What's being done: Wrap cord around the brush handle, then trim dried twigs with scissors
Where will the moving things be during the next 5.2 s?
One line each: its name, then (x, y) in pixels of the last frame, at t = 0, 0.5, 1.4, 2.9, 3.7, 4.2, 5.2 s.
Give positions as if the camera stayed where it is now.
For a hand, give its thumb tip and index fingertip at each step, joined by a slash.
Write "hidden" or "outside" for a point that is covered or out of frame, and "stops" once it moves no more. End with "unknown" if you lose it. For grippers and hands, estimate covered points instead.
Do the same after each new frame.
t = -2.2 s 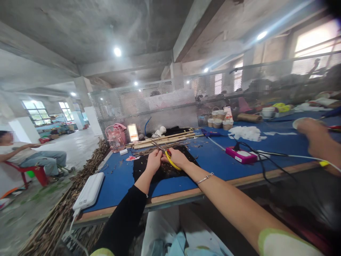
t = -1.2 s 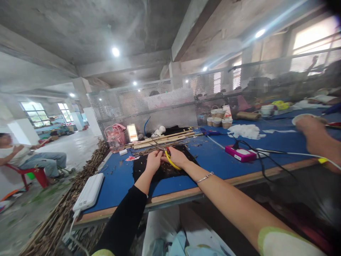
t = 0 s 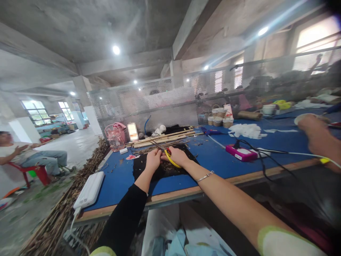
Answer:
yellow-handled scissors: (167, 154) (167, 155) (167, 155) (168, 157) (196, 146) (195, 151) (184, 139)
left hand: (162, 151)/(164, 153) (163, 151)/(165, 156) (163, 152)/(164, 154) (156, 152)/(159, 157) (143, 160)/(145, 160) (147, 151)/(147, 152) (146, 153)/(146, 154)
right hand: (161, 158)/(169, 154) (162, 160)/(168, 152) (162, 159)/(169, 155) (163, 157)/(170, 156) (195, 151)/(196, 148) (197, 155)/(194, 152) (185, 142)/(184, 140)

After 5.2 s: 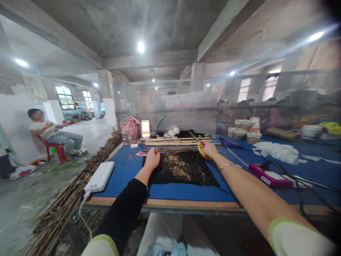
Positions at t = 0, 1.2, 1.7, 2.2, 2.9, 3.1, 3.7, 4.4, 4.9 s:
yellow-handled scissors: (199, 146) (205, 147) (193, 144) (182, 156) stops
thin dried twig: hidden hidden (168, 149) (173, 148) stops
left hand: (157, 153)/(157, 153) (158, 159)/(159, 158) (165, 145)/(168, 148) (172, 151)/(175, 149) (176, 153)/(180, 154) stops
right hand: (201, 149)/(199, 147) (209, 151)/(209, 145) (186, 142)/(188, 143) (176, 161)/(180, 154) (175, 163)/(182, 156) stops

